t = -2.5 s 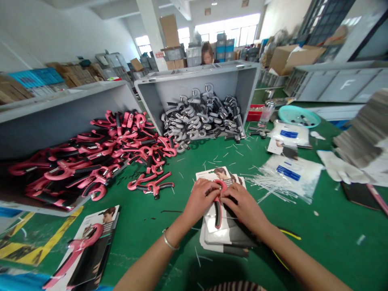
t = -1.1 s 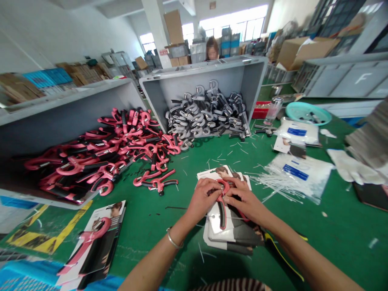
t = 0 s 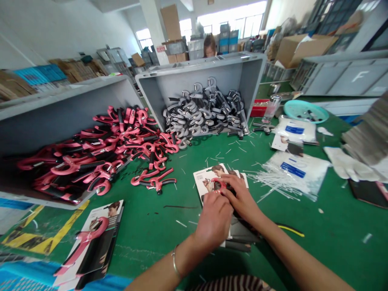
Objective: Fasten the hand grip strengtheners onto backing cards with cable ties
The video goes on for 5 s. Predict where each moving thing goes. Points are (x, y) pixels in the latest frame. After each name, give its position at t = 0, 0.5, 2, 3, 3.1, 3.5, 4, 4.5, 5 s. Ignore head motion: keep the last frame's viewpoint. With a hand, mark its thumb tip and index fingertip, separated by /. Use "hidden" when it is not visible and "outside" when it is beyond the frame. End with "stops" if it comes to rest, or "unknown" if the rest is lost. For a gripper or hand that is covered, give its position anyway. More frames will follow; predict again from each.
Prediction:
pink and black hand grip strengthener: (220, 186) (219, 197) (219, 196) (218, 196) (219, 196) (220, 196) (219, 197) (227, 207) (231, 210)
printed backing card: (212, 194) (216, 206) (217, 206) (215, 205) (215, 205) (219, 206) (215, 199) (223, 205) (228, 206)
yellow and black cutting pliers: (280, 229) (280, 229) (280, 229) (280, 229) (280, 229) (280, 229) (279, 238) (261, 246) (258, 242)
white cable tie: hidden hidden hidden hidden hidden hidden (217, 193) (226, 202) hidden
white cable tie: hidden hidden (218, 214) (219, 220) (219, 219) (223, 218) (220, 221) (223, 243) (224, 248)
left hand: (231, 209)/(232, 211) (220, 229)/(209, 215) (215, 218)/(216, 216) (215, 223)/(217, 226) (222, 228)/(219, 218) (209, 220)/(207, 213) (212, 204)/(202, 190) (219, 218)/(209, 194) (222, 222)/(213, 192)
right hand: (223, 188)/(217, 180) (227, 216)/(226, 216) (227, 212)/(230, 216) (222, 219)/(223, 220) (223, 218)/(223, 220) (243, 220)/(241, 215) (290, 255)/(278, 245) (274, 269)/(251, 242) (273, 255)/(259, 256)

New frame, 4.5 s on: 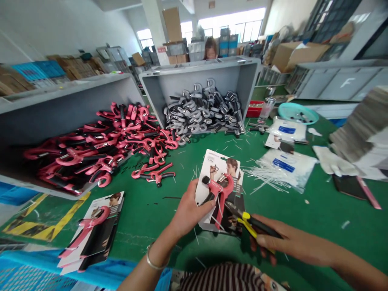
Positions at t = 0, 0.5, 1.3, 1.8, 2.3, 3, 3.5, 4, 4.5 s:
pink and black hand grip strengthener: (222, 192) (223, 194) (225, 192) (228, 192) (225, 190) (225, 181) (224, 180) (198, 160) (186, 161)
printed backing card: (218, 191) (221, 191) (222, 188) (226, 189) (225, 192) (223, 179) (221, 179) (194, 161) (177, 158)
yellow and black cutting pliers: (249, 221) (245, 214) (249, 210) (250, 205) (241, 204) (243, 196) (238, 193) (236, 206) (212, 201)
white cable tie: (217, 222) (218, 225) (219, 221) (220, 220) (218, 206) hidden hidden hidden hidden
left hand: (214, 201)/(206, 182) (217, 204)/(210, 180) (217, 200)/(211, 178) (219, 200)/(212, 178) (217, 193)/(212, 180) (219, 188)/(211, 171) (215, 185)/(211, 174) (194, 170)/(186, 165) (191, 173)/(178, 168)
right hand: (259, 239)/(242, 223) (257, 224)/(247, 229) (260, 223)/(254, 231) (255, 217)/(255, 223) (244, 216)/(241, 211) (247, 208)/(244, 214) (239, 206)/(245, 213) (237, 216)/(229, 198) (218, 209)/(218, 186)

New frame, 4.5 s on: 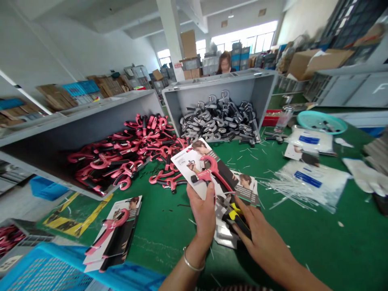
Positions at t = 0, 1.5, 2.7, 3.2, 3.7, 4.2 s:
pink and black hand grip strengthener: (210, 172) (103, 233) (112, 221) stops
printed backing card: (204, 170) (108, 229) (114, 223) stops
yellow and black cutting pliers: (235, 215) hidden (275, 236) stops
printed backing card: (244, 191) (244, 191) (244, 191) (244, 191) (236, 201) (232, 201)
white cable tie: hidden hidden (261, 196) (247, 217) (251, 193) (235, 176)
left hand: (210, 183)/(197, 178) (141, 207)/(138, 198) (245, 205)/(252, 195) (240, 213)/(241, 216) (231, 203)/(225, 193) (222, 200)/(220, 196)

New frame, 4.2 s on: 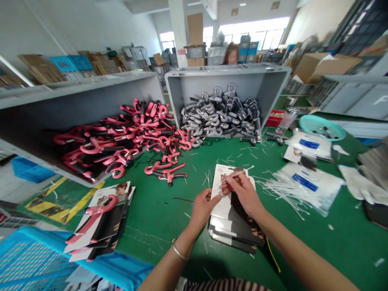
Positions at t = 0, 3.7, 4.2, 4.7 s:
printed backing card: (232, 198) hidden hidden (218, 193)

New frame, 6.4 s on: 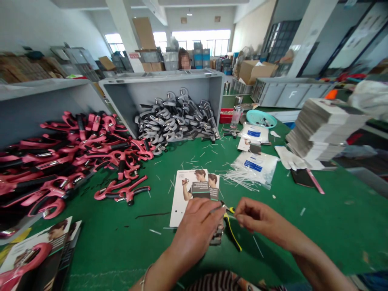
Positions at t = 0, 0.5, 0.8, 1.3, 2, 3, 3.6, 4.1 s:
printed backing card: (191, 197) (191, 197) (191, 197) (192, 200) (185, 204) (188, 200) stops
white cable tie: (232, 217) (201, 211) (198, 225) (215, 213) (177, 178) (175, 185) (172, 189) hidden
left hand: (214, 222)/(224, 211) (200, 222)/(201, 223) (200, 229)/(201, 234) (175, 221)/(171, 221) (159, 197)/(159, 199) (163, 213)/(166, 211) (170, 201)/(173, 197) (160, 201)/(162, 194)
right hand: (241, 215)/(243, 219) (202, 213)/(203, 216) (199, 216)/(200, 219) (215, 202)/(216, 206) (175, 180)/(176, 179) (173, 187)/(172, 188) (173, 188)/(171, 190) (169, 199)/(168, 198)

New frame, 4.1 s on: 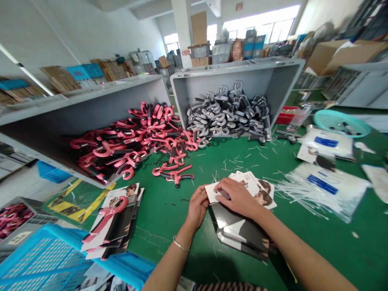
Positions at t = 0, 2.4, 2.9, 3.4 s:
printed backing card: (230, 201) (238, 195) stops
pink and black hand grip strengthener: (176, 178) hidden hidden (260, 254)

